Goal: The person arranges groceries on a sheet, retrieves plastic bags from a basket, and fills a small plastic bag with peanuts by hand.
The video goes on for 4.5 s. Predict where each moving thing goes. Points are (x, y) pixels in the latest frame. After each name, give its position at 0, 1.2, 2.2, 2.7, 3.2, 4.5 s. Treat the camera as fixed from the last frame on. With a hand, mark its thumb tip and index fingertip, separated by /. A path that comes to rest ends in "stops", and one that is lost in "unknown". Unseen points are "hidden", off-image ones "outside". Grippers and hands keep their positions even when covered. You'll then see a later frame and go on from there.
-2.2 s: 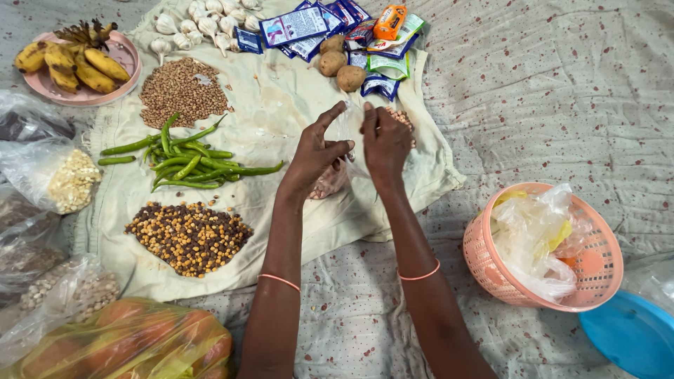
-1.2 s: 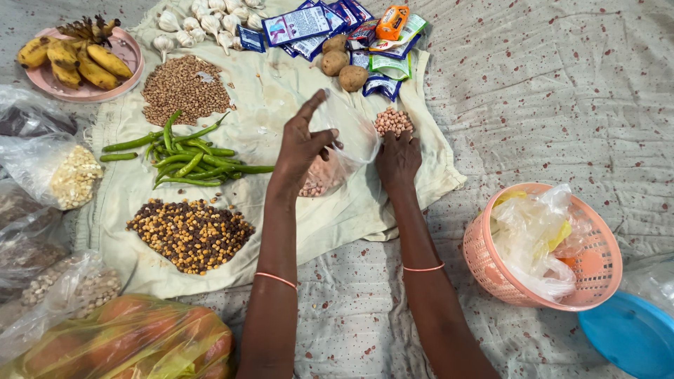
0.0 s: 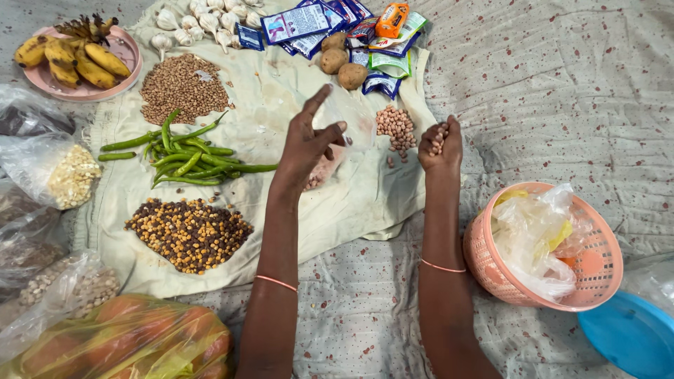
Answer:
small clear plastic bag of peanuts: (335, 142) (328, 144) (320, 135) (321, 135) (321, 138) (339, 154)
loose pink peanuts: (438, 140) (397, 125) (397, 125) (397, 125) (397, 125) (378, 119)
left hand: (344, 128)/(327, 86) (326, 120)/(311, 85) (299, 108)/(288, 82) (300, 108)/(291, 84) (302, 109)/(294, 87) (351, 127)/(351, 106)
right hand: (450, 116)/(445, 128) (392, 164)/(391, 166) (359, 129)/(359, 124) (361, 140)/(368, 138) (366, 143)/(370, 147) (409, 89)/(387, 93)

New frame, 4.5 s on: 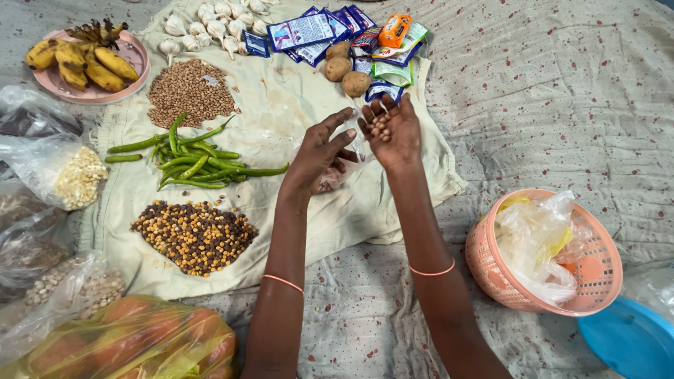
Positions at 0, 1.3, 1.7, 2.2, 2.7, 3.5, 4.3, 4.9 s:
loose pink peanuts: (380, 126) (396, 129) stops
left hand: (354, 134)/(355, 113) (340, 126)/(337, 103) (339, 127)/(336, 104) (340, 126)/(336, 104) (338, 125)/(335, 104) (343, 128)/(340, 107) (360, 141)/(361, 118) (354, 137)/(354, 116)
right hand: (411, 97)/(389, 101) (370, 156)/(376, 153) (377, 156)/(385, 150) (391, 157)/(395, 157) (391, 166)/(392, 158) (398, 161)/(398, 152) (367, 139)/(364, 131) (384, 155)/(381, 152)

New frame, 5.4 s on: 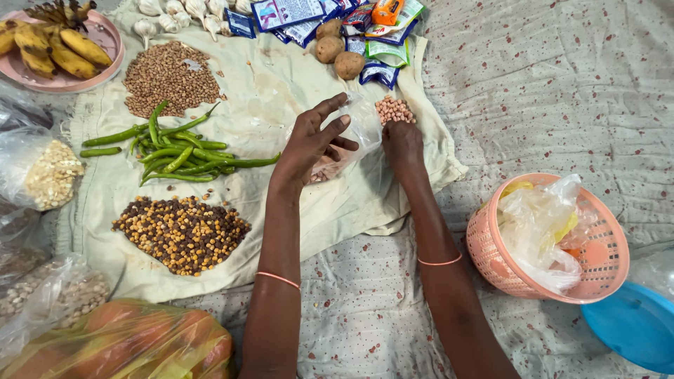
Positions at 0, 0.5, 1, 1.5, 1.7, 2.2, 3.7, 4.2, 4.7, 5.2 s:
left hand: (348, 119)/(347, 98) (351, 121)/(349, 101) (349, 120)/(346, 98) (348, 121)/(345, 100) (356, 121)/(352, 99) (359, 121)/(355, 98) (365, 122)/(360, 100) (362, 121)/(359, 100) stops
right hand: (389, 134)/(387, 134) (393, 104)/(397, 99) (426, 110)/(423, 106) (408, 139)/(404, 132) (399, 158)/(395, 138) (394, 155)/(392, 141) (369, 126)/(362, 133) (369, 131)/(362, 135) (408, 113)/(404, 107) (410, 129)/(405, 123)

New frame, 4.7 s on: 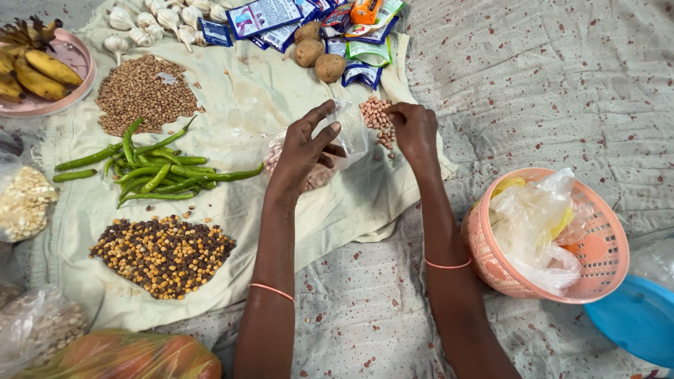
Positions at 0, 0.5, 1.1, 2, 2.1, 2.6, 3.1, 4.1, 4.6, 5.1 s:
loose pink peanuts: (378, 119) (378, 119) (378, 119) (378, 119) (378, 119) (378, 119) (378, 119) (378, 119) (366, 114) (366, 111)
left hand: (338, 126)/(332, 103) (338, 126)/(333, 102) (338, 122)/(333, 99) (324, 118)/(322, 94) (324, 118)/(321, 95) (323, 119)/(320, 98) (322, 120)/(321, 99) (296, 114)/(296, 97) (299, 113)/(301, 95) (307, 112)/(305, 88)
right hand: (392, 114)/(387, 108) (396, 130)/(391, 124) (370, 133)/(380, 137) (376, 141)/(378, 145) (375, 138)/(381, 147) (374, 139)/(379, 142) (383, 93)/(387, 119) (400, 106)/(403, 107) (381, 111)/(387, 105) (372, 119)/(381, 112)

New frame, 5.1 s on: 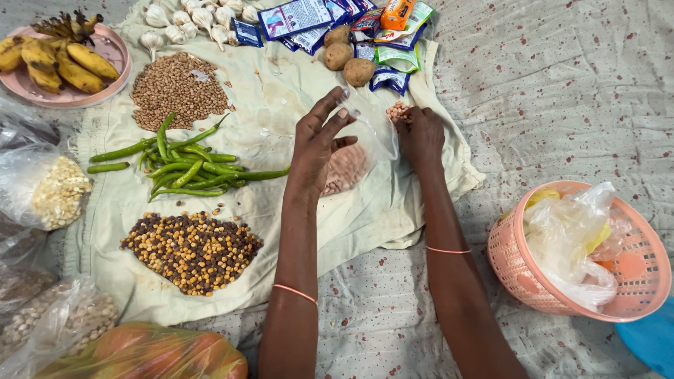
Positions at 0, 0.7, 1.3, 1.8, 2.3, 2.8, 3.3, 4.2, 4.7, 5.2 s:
small clear plastic bag of peanuts: (356, 142) (372, 113) (385, 116) (384, 129) (372, 127) (376, 129) (376, 129) (375, 129) (378, 129) (391, 129)
loose pink peanuts: (399, 114) (401, 119) (427, 128) (435, 114) (394, 118) (411, 116) (432, 113) stops
left hand: (344, 113)/(341, 89) (357, 110)/(358, 77) (364, 112)/(375, 87) (386, 128)/(394, 107) (366, 116)/(374, 97) (360, 113)/(369, 94) (354, 111)/(365, 93) (351, 112)/(361, 94) (358, 113)/(367, 95) (377, 118)/(382, 99)
right hand: (400, 122)/(409, 116) (404, 122)/(413, 118) (434, 99)/(427, 117) (449, 69)/(440, 96) (423, 86)/(401, 100) (453, 73)/(429, 89) (422, 107)/(417, 111) (401, 142)/(408, 138) (405, 150)/(411, 146) (409, 154)/(408, 150)

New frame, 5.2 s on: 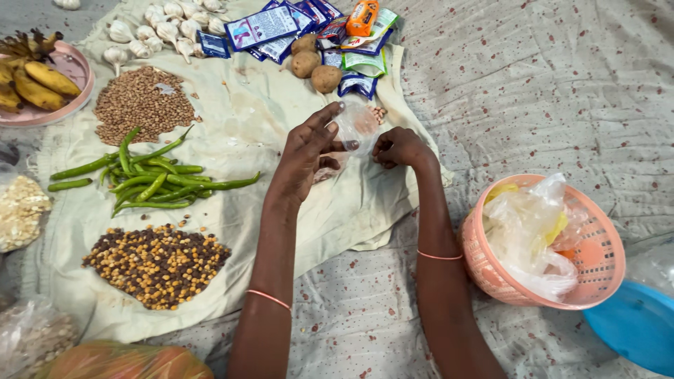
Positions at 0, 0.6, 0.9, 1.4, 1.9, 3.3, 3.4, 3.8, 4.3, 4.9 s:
small clear plastic bag of peanuts: (350, 135) (357, 136) (358, 135) (355, 136) (344, 139) (325, 133) (324, 131) (322, 131) (325, 132) (327, 132)
left hand: (333, 125)/(339, 107) (348, 128)/(352, 111) (351, 129)/(354, 112) (346, 129)/(351, 113) (328, 123)/(331, 107) (284, 114)/(287, 91) (283, 113)/(286, 91) (281, 111)/(286, 90) (283, 113)/(288, 92) (291, 114)/(298, 95)
right hand: (378, 159)/(378, 155) (391, 148)/(388, 145) (383, 120)/(381, 113) (385, 140)/(388, 136) (376, 153)/(377, 145) (373, 114)/(372, 100) (367, 118)/(365, 103) (365, 118)/(363, 114) (367, 118)/(374, 122) (390, 102)/(392, 123)

